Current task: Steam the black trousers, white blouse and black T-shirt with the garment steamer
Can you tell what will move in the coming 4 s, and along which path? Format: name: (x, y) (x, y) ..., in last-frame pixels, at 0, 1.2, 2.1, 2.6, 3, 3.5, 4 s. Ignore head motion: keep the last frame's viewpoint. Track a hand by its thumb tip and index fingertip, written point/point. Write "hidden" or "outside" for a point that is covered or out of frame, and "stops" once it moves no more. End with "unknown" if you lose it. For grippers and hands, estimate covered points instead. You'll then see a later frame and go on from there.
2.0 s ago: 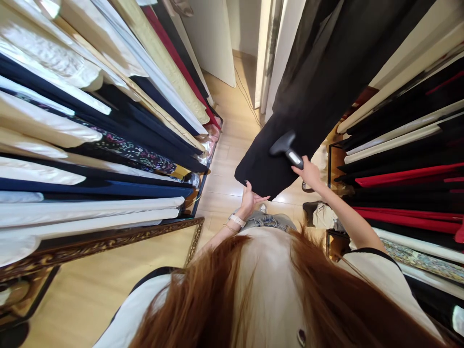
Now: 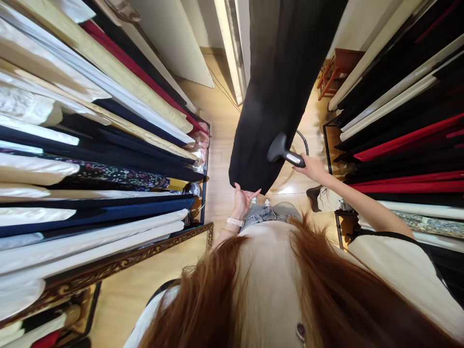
black garment steamer head: (281, 151) (282, 155) (303, 123) (283, 162) (288, 149) (299, 126) (282, 160)
right hand: (294, 168)/(299, 159) (298, 171)/(302, 161) (309, 148)/(318, 140) (298, 177)/(300, 168) (301, 165)/(307, 157) (309, 150)/(317, 141) (296, 176)/(300, 167)

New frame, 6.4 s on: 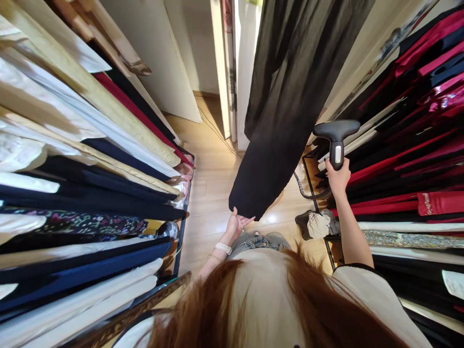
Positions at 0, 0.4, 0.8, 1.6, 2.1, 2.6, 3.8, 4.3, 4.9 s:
black trousers on clip hanger: hidden (299, 59) (299, 46) (299, 46) outside (275, 16) outside outside outside
black garment steamer head: hidden (317, 168) (322, 172) (332, 150) (328, 140) (312, 118) (271, 30) (260, 29) (260, 24)

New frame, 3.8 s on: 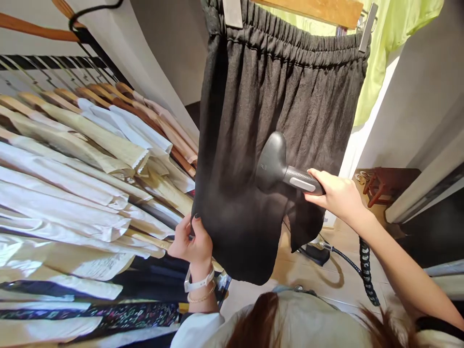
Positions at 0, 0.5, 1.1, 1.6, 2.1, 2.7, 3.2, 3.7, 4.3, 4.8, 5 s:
black trousers on clip hanger: (272, 135) (275, 137) (275, 132) (277, 139) (280, 134) (284, 128) (284, 127) (281, 127) (281, 123) (281, 128) (285, 127)
black garment steamer head: (279, 167) (268, 170) (266, 168) (269, 166) (275, 162) (265, 174) (253, 152) (248, 177) (262, 161) (273, 169) (281, 166)
left hand: (195, 216)/(192, 215) (205, 214)/(202, 213) (205, 214)/(202, 212) (209, 212)/(206, 212) (211, 211)/(208, 211) (213, 210)/(210, 213) (212, 217)/(209, 213) (207, 219)/(203, 216) (214, 218)/(212, 213) (218, 230)/(222, 231) (219, 230)/(224, 232)
right hand: (306, 193)/(308, 175) (301, 190)/(300, 172) (298, 190)/(298, 172) (297, 188)/(298, 172) (302, 187)/(303, 170) (299, 190)/(296, 174) (284, 183)/(284, 165) (279, 194)/(277, 178) (289, 189)/(287, 173) (299, 187)/(299, 173) (304, 187)/(305, 173)

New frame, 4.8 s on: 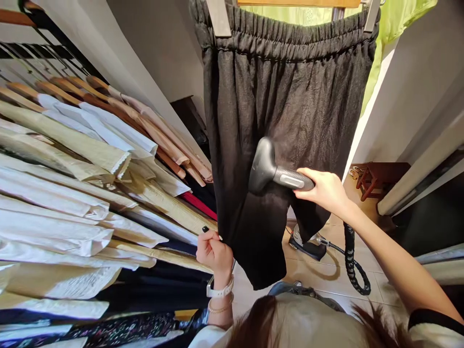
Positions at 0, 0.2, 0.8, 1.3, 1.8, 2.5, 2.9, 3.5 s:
black trousers on clip hanger: (279, 126) (283, 124) (277, 125) (275, 129) (285, 133) (377, 138) stops
black garment steamer head: (269, 169) (278, 166) (281, 173) (273, 200) (395, 212) (424, 264) (419, 256) (408, 246)
left hand: (213, 237)/(217, 239) (214, 237)/(219, 239) (212, 234)/(220, 236) (212, 226)/(214, 226) (244, 201)/(242, 212) (244, 196)/(251, 198) (281, 171)/(284, 167) (268, 165)/(270, 167)
right hand: (298, 187)/(296, 172) (303, 188)/(303, 173) (302, 194)/(302, 180) (298, 220)/(296, 208) (378, 240)/(386, 245) (390, 279)/(398, 292) (387, 274)/(393, 287) (378, 262)/(387, 272)

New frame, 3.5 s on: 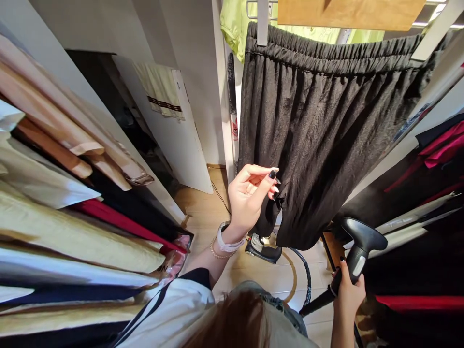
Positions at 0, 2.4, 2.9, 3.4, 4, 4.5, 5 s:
black trousers on clip hanger: (308, 135) (308, 135) (308, 135) (308, 135) (301, 170) (297, 161) (322, 225)
black garment steamer head: (362, 243) outside outside outside outside outside hidden
right hand: (339, 259)/(344, 266) (372, 25)/(363, 22) (357, 22)/(348, 37) (370, 44)/(358, 35) (316, 193)/(313, 190) unknown

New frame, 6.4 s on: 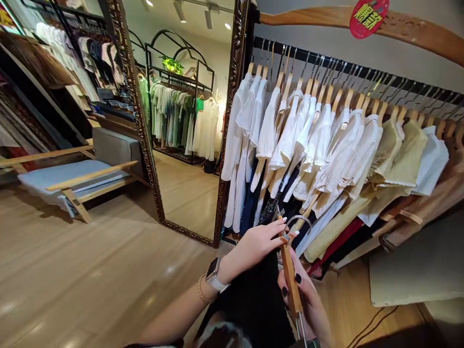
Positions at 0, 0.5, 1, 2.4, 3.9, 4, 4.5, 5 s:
black trousers on clip hanger: (265, 295) (262, 221) hidden (241, 216) (240, 208) (241, 208) (248, 212) hidden
cream collared blouse: (286, 135) (286, 135) (286, 135) (273, 131) (282, 120) stops
cream embroidered blouse: (268, 126) (268, 126) (268, 126) (250, 119) (261, 116) stops
sheer white blouse: (257, 111) (257, 111) (257, 111) (257, 111) (245, 107) (241, 103) (226, 89) (226, 89)
white flutter-sleeve blouse: (246, 108) (246, 108) (246, 108) (246, 108) (239, 105) (234, 100) (237, 105) (250, 105)
long white blouse: (233, 130) (233, 130) (233, 130) (233, 130) (230, 111) (227, 102) (222, 117) (222, 117)
left hand: (280, 242)/(294, 235) (273, 192)/(279, 190) (259, 153)/(266, 142) (256, 142)/(258, 139) (249, 139)/(244, 131) (249, 140)/(240, 128) (259, 130)/(257, 118) (246, 134)/(247, 128)
right hand: (299, 274)/(287, 249) (274, 205)/(278, 200) unknown

